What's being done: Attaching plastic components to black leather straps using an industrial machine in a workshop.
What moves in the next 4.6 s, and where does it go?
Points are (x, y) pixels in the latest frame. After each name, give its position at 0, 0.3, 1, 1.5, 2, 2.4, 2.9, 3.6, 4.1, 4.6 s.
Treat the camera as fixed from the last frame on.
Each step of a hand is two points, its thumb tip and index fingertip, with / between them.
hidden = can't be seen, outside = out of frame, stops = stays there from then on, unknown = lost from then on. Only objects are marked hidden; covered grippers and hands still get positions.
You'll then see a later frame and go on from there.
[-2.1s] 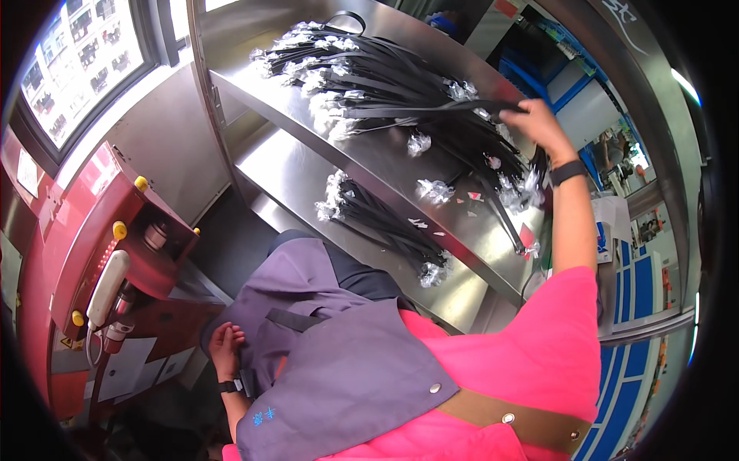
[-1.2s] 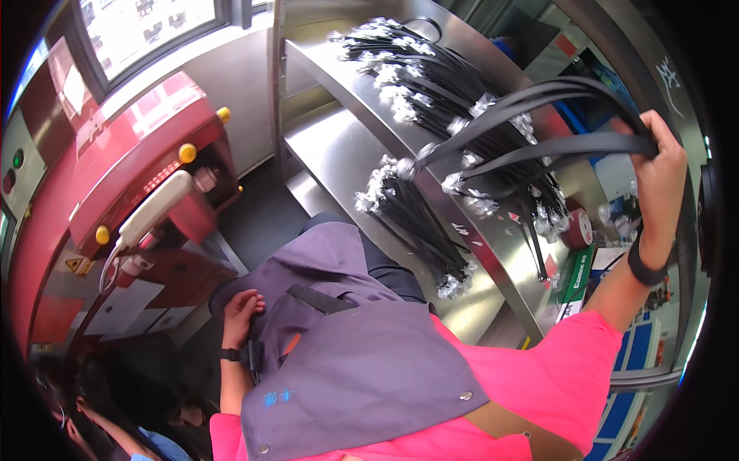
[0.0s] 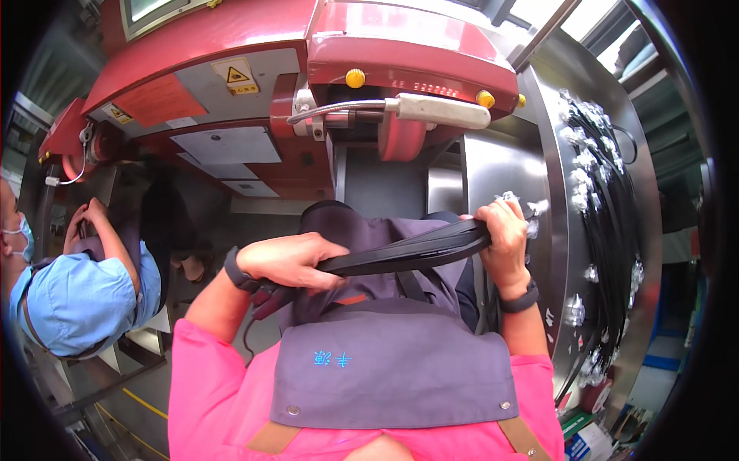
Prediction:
bundle of black leather straps with wrapped clasps: (398, 255) (380, 260) (380, 250) (357, 251) (387, 239) (445, 214) (458, 221) (459, 218) (450, 220) (447, 219)
left hand: (339, 283)/(336, 282) (371, 286)/(371, 295) (385, 265)/(371, 271) (362, 266)/(352, 272) (394, 251)/(391, 256) (463, 221)/(460, 233) (436, 247)/(428, 263) (452, 242)/(435, 237) (445, 246)/(438, 252) (451, 243)/(437, 230)
right hand: (467, 220)/(480, 218) (432, 231)/(430, 218) (633, 264)/(665, 249) (636, 320)/(663, 295) (588, 281)/(582, 268) (459, 203)/(446, 223) (481, 194)/(469, 186) (485, 196)/(475, 189) (477, 189)/(466, 185) (472, 186)/(461, 184)

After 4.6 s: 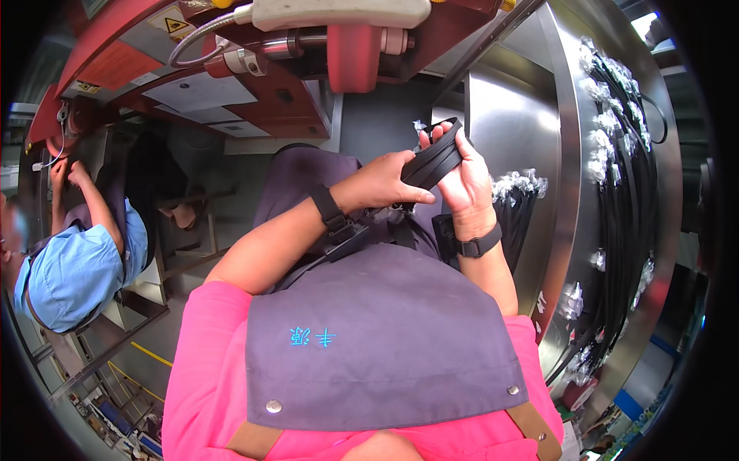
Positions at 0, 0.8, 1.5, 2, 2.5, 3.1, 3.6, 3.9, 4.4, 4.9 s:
bundle of black leather straps with wrapped clasps: (430, 166) (364, 194) (366, 183) (323, 162) (302, 159) (316, 152) (324, 141) stops
left hand: (431, 196)/(417, 178) (376, 221)/(382, 218) (386, 229)/(397, 234) (353, 164)/(358, 158) (348, 166)/(353, 154) (359, 149)/(366, 140) (361, 136)/(366, 128) (361, 143)/(362, 139) (355, 142)/(359, 135) (365, 150)/(367, 138)
right hand: (464, 130)/(449, 126) (393, 180)/(375, 196) (358, 165)/(342, 188) (363, 180)/(365, 165) (378, 170)/(378, 154) (393, 152)/(396, 140) (404, 128)/(410, 114) (437, 101)/(472, 43) (439, 90)/(456, 41) (395, 150)/(397, 134)

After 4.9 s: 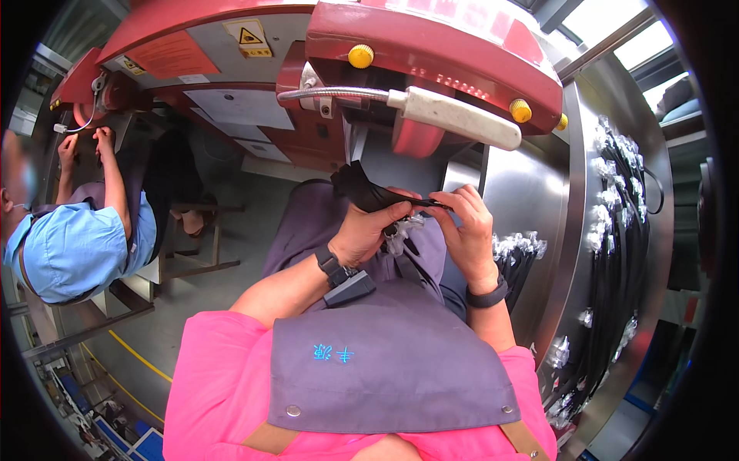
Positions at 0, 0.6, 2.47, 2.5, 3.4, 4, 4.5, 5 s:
bundle of black leather straps with wrapped clasps: (369, 194) (367, 182) (370, 176) (371, 176) (370, 196) (370, 177) stops
left hand: (408, 205)/(411, 194) (406, 181)/(415, 178) (410, 167)/(424, 165) (410, 167)/(424, 164) (415, 206)/(419, 195) (411, 173)/(416, 168) (407, 170)/(414, 167) (412, 167)/(420, 166)
right hand: (433, 208)/(438, 196) (437, 179)/(439, 172) (438, 152)/(434, 152) (439, 152)/(435, 151) (448, 211)/(445, 200) (440, 162)/(437, 160) (437, 155)/(433, 154) (442, 151)/(438, 151)

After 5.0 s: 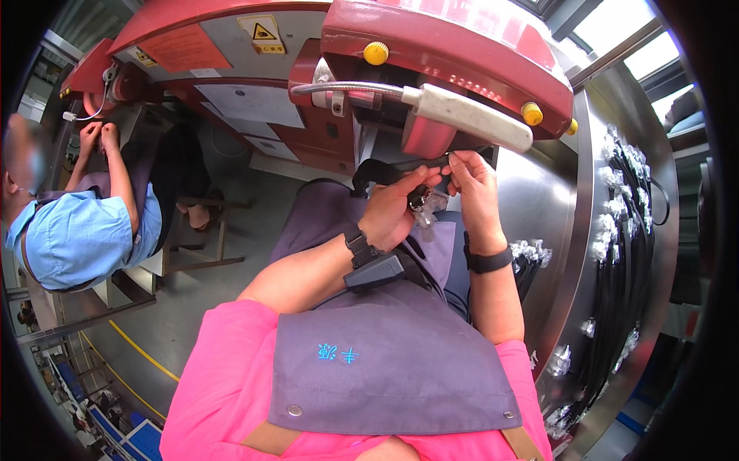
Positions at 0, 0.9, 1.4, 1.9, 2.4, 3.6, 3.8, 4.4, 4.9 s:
bundle of black leather straps with wrapped clasps: (379, 174) (363, 199) (376, 184) (377, 176) (376, 174) (363, 199) (378, 194) (376, 195) (368, 184)
left hand: (422, 170)/(430, 169) (415, 213)/(422, 203) (417, 188)/(425, 181) (419, 173)/(425, 169) (418, 170)/(424, 168) (411, 213)/(416, 202) (406, 198)/(418, 199) (411, 209)/(413, 198) (407, 186)/(413, 182)
right hand: (452, 156)/(448, 155) (446, 214)/(454, 208) (450, 186)/(448, 184) (448, 162)/(445, 162) (448, 158)/(445, 158) (448, 219)/(456, 214) (445, 229)/(444, 218) (440, 222)/(447, 213) (442, 191)/(443, 187)

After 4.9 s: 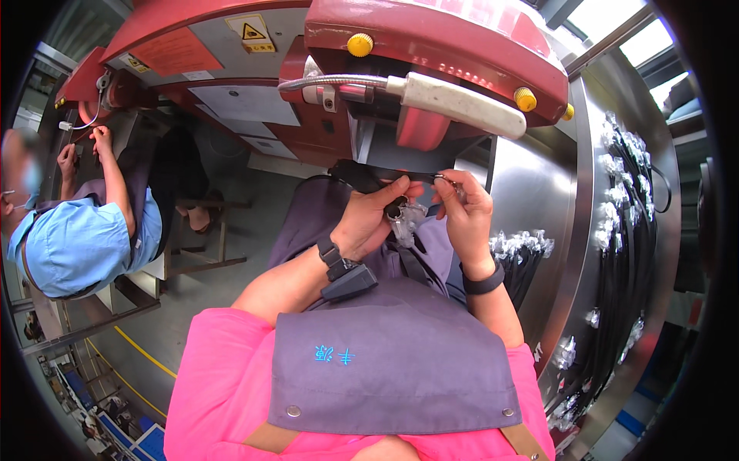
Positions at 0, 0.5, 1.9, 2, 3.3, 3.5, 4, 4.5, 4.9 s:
bundle of black leather straps with wrapped clasps: (364, 179) (375, 175) (373, 173) (372, 174) (369, 170) (371, 168) (369, 183) (332, 192) (315, 194)
left hand: (402, 179)/(409, 175) (409, 165)/(417, 166) (412, 171)/(419, 167) (411, 170)/(417, 165) (405, 162)/(417, 162) (411, 164)/(418, 162) (420, 192)/(426, 179) (385, 209)/(392, 197) (370, 205)/(375, 196)
right hand: (438, 183)/(440, 179) (445, 155)/(441, 155) (450, 164)/(446, 160) (447, 163)/(443, 159) (442, 150)/(438, 148) (447, 149)/(442, 147) (460, 184)/(458, 177) (425, 208)/(430, 199) (414, 220)/(393, 198)

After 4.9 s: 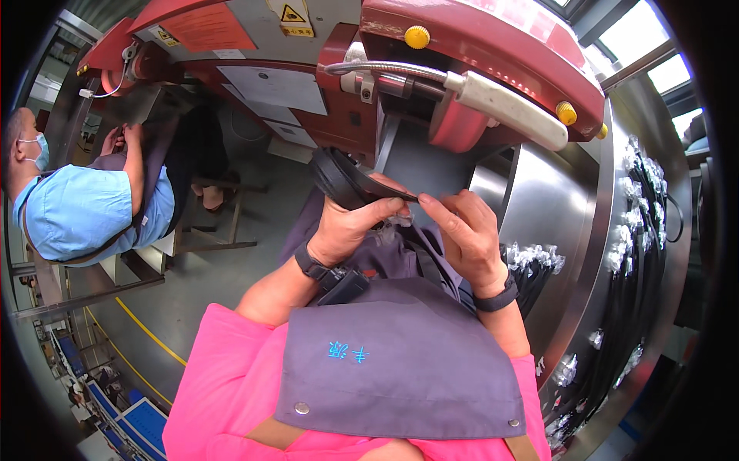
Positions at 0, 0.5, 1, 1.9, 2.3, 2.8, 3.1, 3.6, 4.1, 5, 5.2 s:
bundle of black leather straps with wrapped clasps: (344, 184) (399, 204) (403, 203) (388, 189) (390, 180) (400, 168) (399, 169) (397, 168) (405, 165) (381, 185) (387, 182)
left hand: (399, 202)/(405, 193) (429, 214)/(435, 215) (426, 200)/(443, 208) (417, 199)/(432, 196) (427, 187)/(433, 181) (441, 167)/(450, 168) (438, 164)/(450, 166) (438, 165)/(444, 165) (451, 163)/(460, 162) (433, 202)/(440, 191) (431, 196)/(439, 185)
right hand: (439, 221)/(425, 197) (420, 244)/(458, 245) (497, 192)/(479, 204) (442, 218)/(441, 209) (464, 197)/(465, 190) (478, 162)/(474, 162) (476, 158)/(472, 158) (474, 153)/(470, 153) (487, 159)/(485, 156) (465, 215)/(477, 207) (465, 212)/(475, 203)

